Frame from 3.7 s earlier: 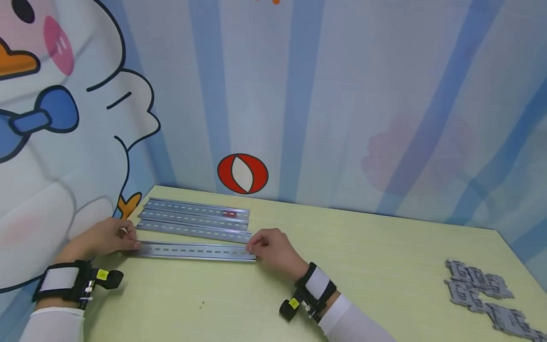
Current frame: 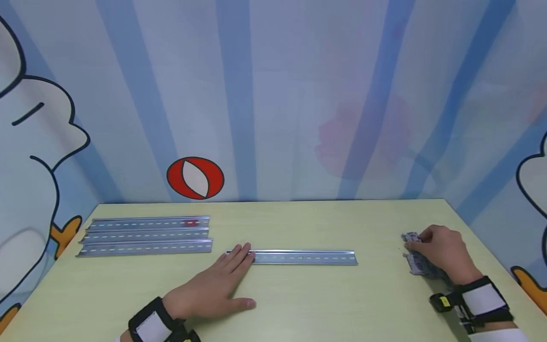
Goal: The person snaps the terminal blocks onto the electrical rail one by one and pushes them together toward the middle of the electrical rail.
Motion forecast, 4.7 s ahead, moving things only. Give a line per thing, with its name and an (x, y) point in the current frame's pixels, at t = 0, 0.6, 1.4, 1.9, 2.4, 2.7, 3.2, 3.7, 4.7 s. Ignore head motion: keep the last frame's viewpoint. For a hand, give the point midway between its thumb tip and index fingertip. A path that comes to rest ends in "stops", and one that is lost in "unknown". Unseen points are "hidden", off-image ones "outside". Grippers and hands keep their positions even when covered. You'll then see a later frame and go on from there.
gray terminal block: (413, 241) (389, 233) (356, 250) (354, 250) (349, 249) (349, 248) (348, 249) (333, 248) (316, 249)
right hand: (402, 237) (378, 229) (350, 248) (350, 249) (346, 247) (346, 248) (341, 243) (329, 243) (311, 243)

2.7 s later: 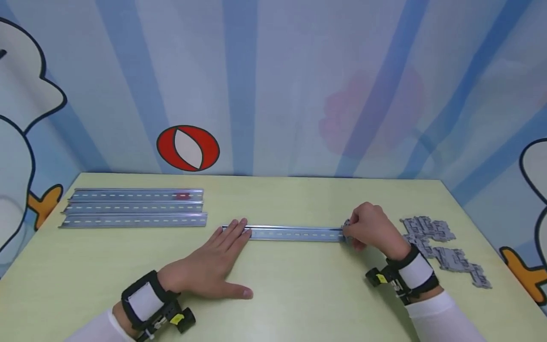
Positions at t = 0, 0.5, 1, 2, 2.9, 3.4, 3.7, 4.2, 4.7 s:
gray terminal block: (348, 231) (347, 231) (333, 231) (315, 231) (296, 230) (282, 230) stops
right hand: (344, 231) (340, 226) (327, 225) (309, 224) (292, 224) (278, 223) (275, 224) (274, 224) (316, 206)

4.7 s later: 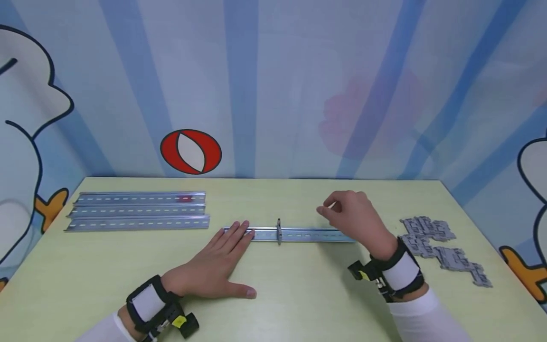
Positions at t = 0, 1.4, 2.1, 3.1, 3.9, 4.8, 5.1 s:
gray terminal block: (410, 245) (422, 243) (418, 237) (402, 229) (371, 230) (361, 233) (361, 233)
right hand: (316, 207) (409, 239) (403, 232) (387, 222) (360, 224) stops

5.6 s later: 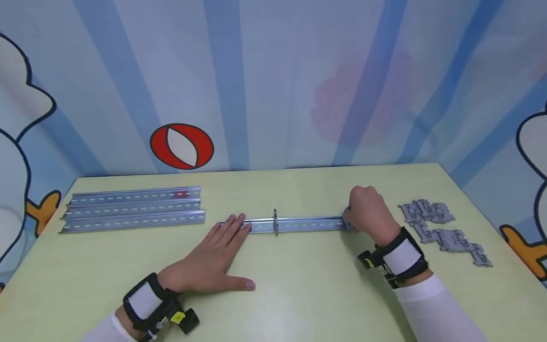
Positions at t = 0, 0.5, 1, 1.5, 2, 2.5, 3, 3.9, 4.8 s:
gray terminal block: (348, 219) (348, 220) (349, 220) (348, 220) (345, 220) (331, 221) (323, 221) (311, 221) (305, 222)
right hand: (347, 213) (346, 215) (342, 213) (341, 212) (337, 213) (325, 214) (318, 214) (307, 214) (301, 214)

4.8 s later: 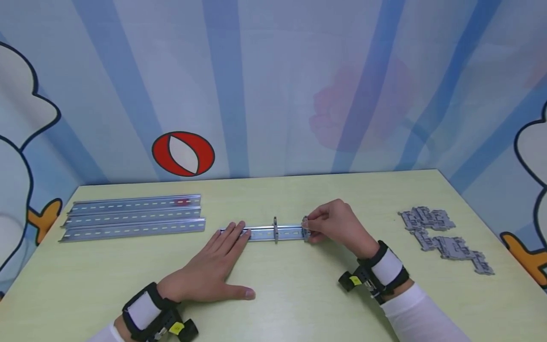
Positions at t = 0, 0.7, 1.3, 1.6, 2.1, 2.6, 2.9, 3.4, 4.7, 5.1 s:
gray terminal block: (305, 229) (303, 229) (300, 229) (294, 229) (286, 230) (279, 229) stops
right hand: (301, 221) (303, 218) (298, 223) (294, 223) (287, 225) (279, 227) (281, 226) (310, 203) (402, 218) (395, 218)

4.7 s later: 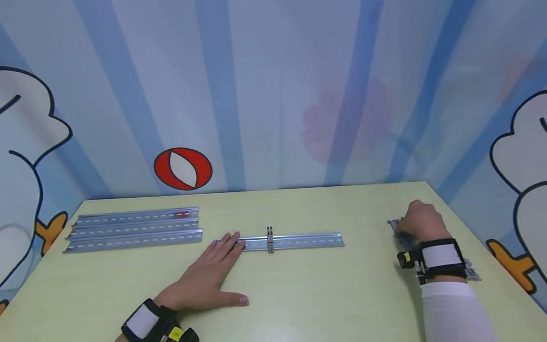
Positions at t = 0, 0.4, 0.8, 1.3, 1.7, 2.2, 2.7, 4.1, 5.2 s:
gray terminal block: (397, 226) (389, 226) (388, 225) (376, 223) (346, 233) (339, 236) (337, 236) (333, 235) (315, 236)
right hand: (392, 226) (385, 226) (384, 224) (366, 222) (339, 226) (337, 234) (338, 230) (330, 230) (311, 230)

